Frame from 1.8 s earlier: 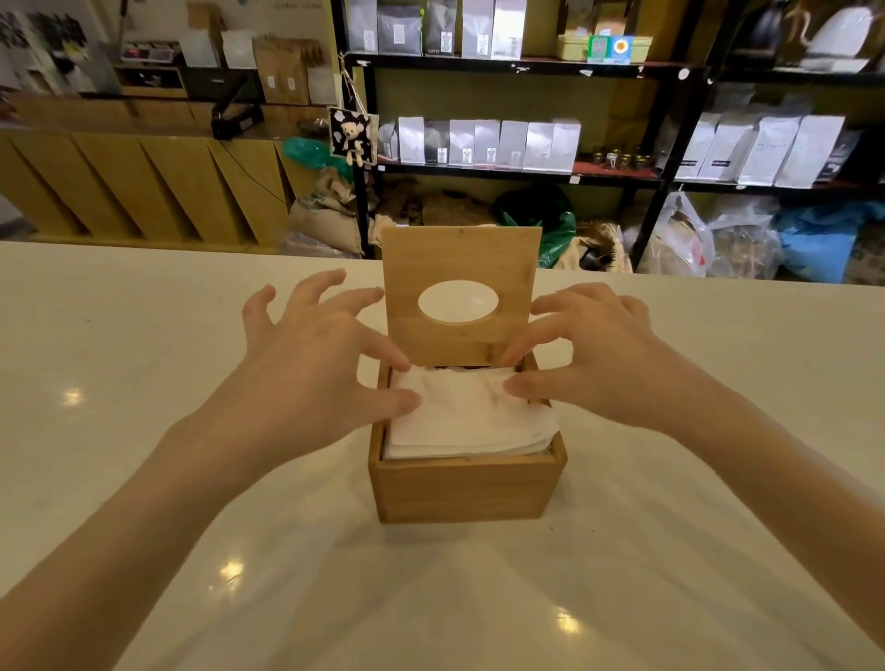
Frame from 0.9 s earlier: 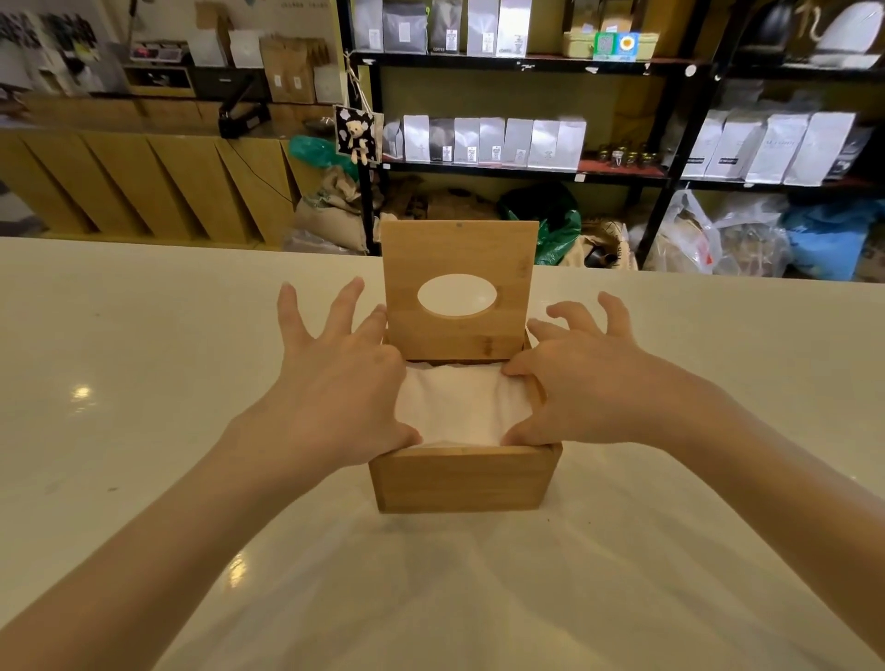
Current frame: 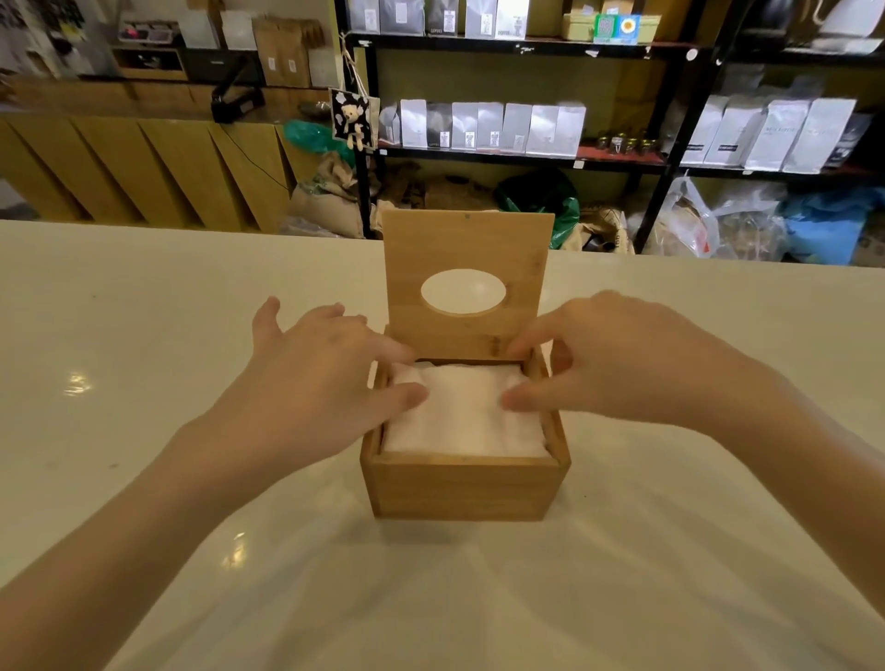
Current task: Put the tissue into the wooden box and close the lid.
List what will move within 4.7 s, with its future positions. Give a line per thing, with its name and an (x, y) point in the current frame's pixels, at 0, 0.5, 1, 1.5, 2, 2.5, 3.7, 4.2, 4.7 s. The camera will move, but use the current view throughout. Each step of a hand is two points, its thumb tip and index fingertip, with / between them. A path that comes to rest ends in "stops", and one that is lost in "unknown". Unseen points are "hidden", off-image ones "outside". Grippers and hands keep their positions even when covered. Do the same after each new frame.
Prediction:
left hand: (437, 380)/(430, 347) (410, 416)/(397, 382) (424, 431)/(394, 398) (415, 447)/(394, 385) (446, 434)/(421, 355) (422, 444)/(419, 364) (426, 444)/(426, 364) (434, 417)/(429, 372) (438, 277)/(430, 191)
right hand: (485, 387)/(485, 347) (438, 428)/(428, 375) (500, 400)/(484, 367) (513, 436)/(548, 401) (485, 409)/(484, 376) (498, 401)/(494, 374) (491, 442)/(489, 391) (500, 419)/(482, 367) (513, 288)/(515, 196)

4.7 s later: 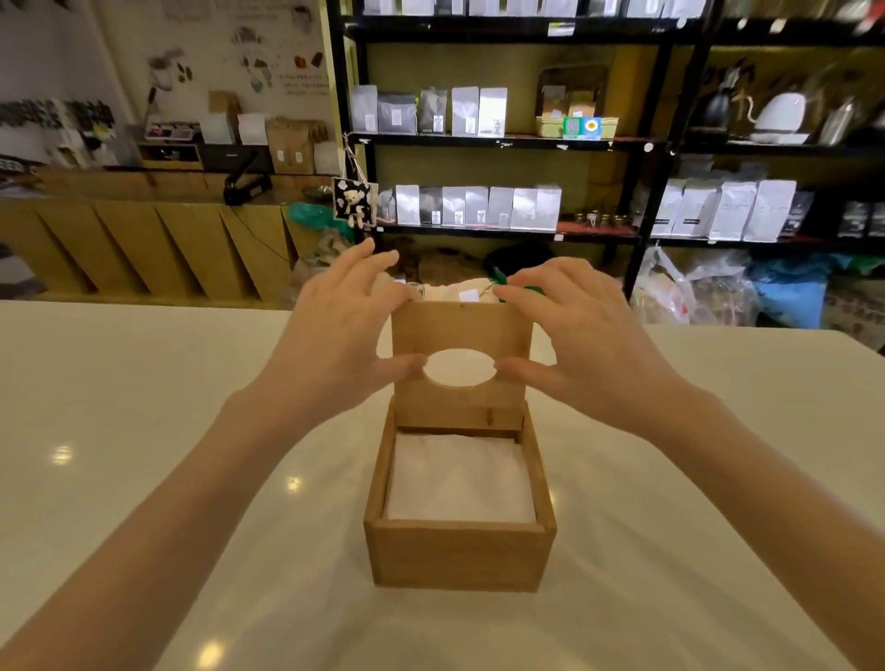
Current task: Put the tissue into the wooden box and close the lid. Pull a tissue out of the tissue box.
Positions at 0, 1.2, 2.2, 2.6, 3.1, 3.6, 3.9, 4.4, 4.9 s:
wooden box lid with oval hole: (460, 365) (459, 461) stops
single white tissue: hidden hidden (448, 459) (440, 455) (454, 456) (454, 437) (453, 430) (457, 420) (451, 422)
left hand: (430, 354)/(422, 283) (425, 517)/(427, 466) (437, 433)/(446, 399) (443, 484)/(447, 399) (449, 486)/(444, 402) (447, 485)/(460, 404) (441, 446)/(453, 400) (420, 379)/(426, 381) (414, 424)/(450, 362)
right hand: (495, 362)/(493, 285) (517, 531)/(494, 468) (430, 454)/(429, 452) (433, 456)/(428, 460) (443, 434)/(440, 442) (449, 384)/(447, 397) (456, 377)/(444, 364) (487, 391)/(475, 399) (493, 414)/(472, 376)

